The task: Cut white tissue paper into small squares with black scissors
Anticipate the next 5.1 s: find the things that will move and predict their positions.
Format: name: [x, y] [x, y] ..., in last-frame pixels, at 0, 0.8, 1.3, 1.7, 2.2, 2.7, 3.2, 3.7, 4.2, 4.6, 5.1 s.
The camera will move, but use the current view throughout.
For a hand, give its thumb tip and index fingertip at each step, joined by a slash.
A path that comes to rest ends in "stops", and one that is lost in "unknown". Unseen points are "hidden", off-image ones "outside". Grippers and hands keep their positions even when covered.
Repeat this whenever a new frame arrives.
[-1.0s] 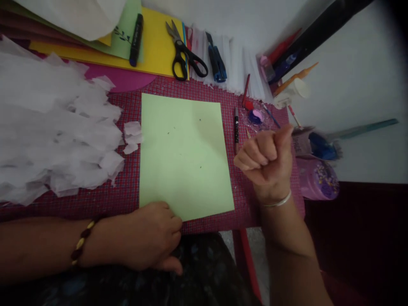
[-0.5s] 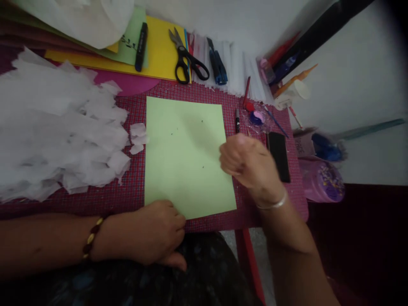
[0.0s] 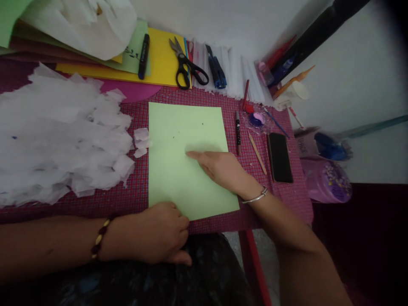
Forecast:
left hand: [186, 264]/[172, 243] [186, 255]/[173, 243] [186, 249]/[175, 243] [186, 245]/[176, 242] [188, 242]/[176, 241] [189, 241]/[175, 240] [186, 238]/[176, 240] stops
right hand: [200, 162]/[189, 155] [219, 141]/[211, 146] [214, 150]/[207, 151] [213, 152]/[202, 138] [198, 138]/[178, 129] unknown

